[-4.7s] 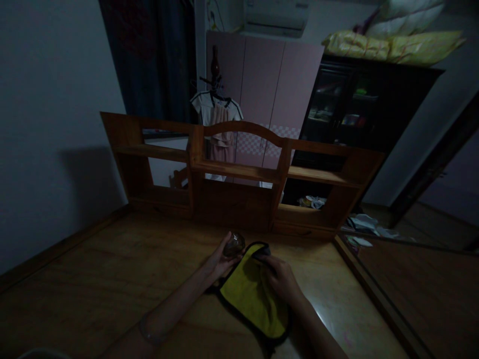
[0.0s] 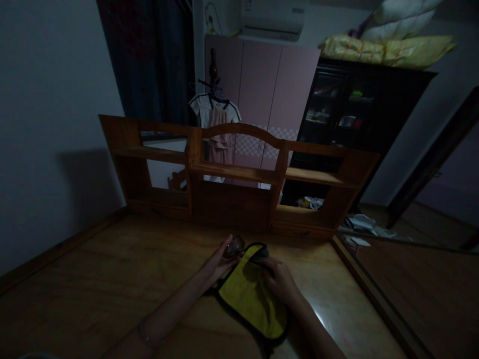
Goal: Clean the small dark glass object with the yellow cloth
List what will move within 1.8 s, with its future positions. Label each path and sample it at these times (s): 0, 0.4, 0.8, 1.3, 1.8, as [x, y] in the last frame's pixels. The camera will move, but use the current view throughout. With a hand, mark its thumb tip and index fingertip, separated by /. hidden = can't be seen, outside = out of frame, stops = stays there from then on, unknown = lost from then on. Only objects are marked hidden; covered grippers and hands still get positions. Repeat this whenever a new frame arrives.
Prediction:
small dark glass object: [234, 247] [234, 247] [234, 247] [234, 248] [241, 255]
left hand: [232, 238]/[238, 243] [231, 239]/[238, 243] [231, 239]/[237, 242] [231, 239]/[238, 243] [250, 266]/[242, 243]
right hand: [268, 273]/[255, 263] [268, 273]/[255, 263] [267, 274]/[254, 263] [268, 274]/[254, 263] [268, 267]/[258, 253]

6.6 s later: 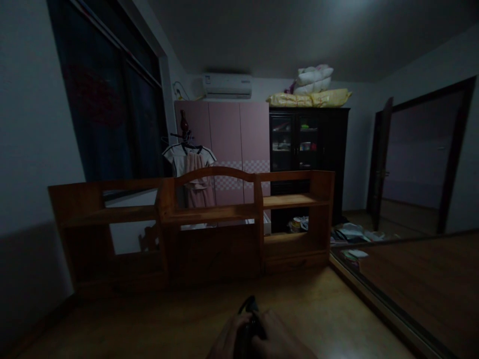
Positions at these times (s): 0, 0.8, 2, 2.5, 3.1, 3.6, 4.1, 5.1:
small dark glass object: [249, 323] [250, 321] [246, 328] [244, 328] [242, 332] [240, 333] [239, 329] [237, 324]
yellow cloth with dark trim: [249, 340] outside hidden outside outside outside outside outside
left hand: [244, 346]/[252, 320] [250, 353]/[256, 310] outside/[240, 299] outside/[238, 301] [239, 342]/[241, 305] [231, 334]/[239, 312] [253, 357]/[240, 303] [243, 329]/[234, 305]
right hand: [259, 341]/[249, 327] [256, 327]/[249, 313] unknown

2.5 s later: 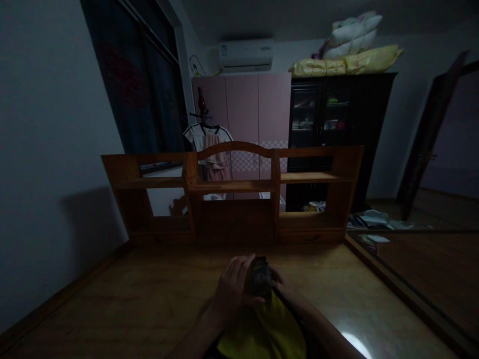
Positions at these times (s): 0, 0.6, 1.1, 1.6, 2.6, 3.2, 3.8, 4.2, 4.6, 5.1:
small dark glass object: [259, 276] [257, 278] [255, 280] [255, 276] [252, 274] [253, 275] [253, 273] [249, 275] [249, 280] [248, 283]
left hand: [264, 303]/[254, 257] [255, 284]/[257, 260] [247, 279]/[254, 266] [266, 296]/[255, 259] [258, 278]/[251, 260] [257, 278]/[254, 263] [258, 275]/[255, 266] [249, 278]/[256, 265] [244, 275]/[250, 265] [246, 274]/[251, 265]
right hand: [262, 276]/[257, 266] [257, 283]/[255, 263] [261, 281]/[256, 269] [260, 275]/[258, 280] [264, 275]/[261, 262] [264, 275]/[260, 263] [264, 278]/[260, 268] [264, 278]/[263, 272] [259, 280]/[257, 272] [259, 280]/[257, 274]

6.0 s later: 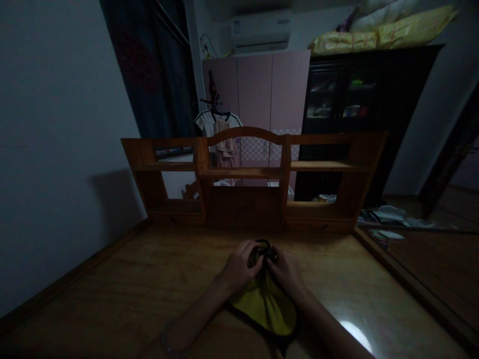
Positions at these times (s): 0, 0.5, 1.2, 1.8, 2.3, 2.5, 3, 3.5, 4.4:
yellow cloth with dark trim: [264, 298] [264, 298] [265, 297] [267, 298] [268, 299] [267, 299] [267, 286] [269, 285] [267, 288]
left hand: [261, 257]/[264, 249] [264, 259]/[265, 249] [269, 268]/[264, 249] [271, 283]/[266, 245] [270, 293]/[265, 247] [270, 289]/[265, 247] [259, 254]/[254, 238] [254, 257]/[264, 250] [248, 239]/[263, 248]
right hand: [269, 258]/[268, 255] [271, 259]/[268, 254] [269, 259]/[266, 253] [272, 259]/[265, 252] [271, 260]/[265, 252] [271, 259]/[265, 251] [277, 239]/[266, 246] [278, 240]/[264, 246] [268, 258]/[263, 244]

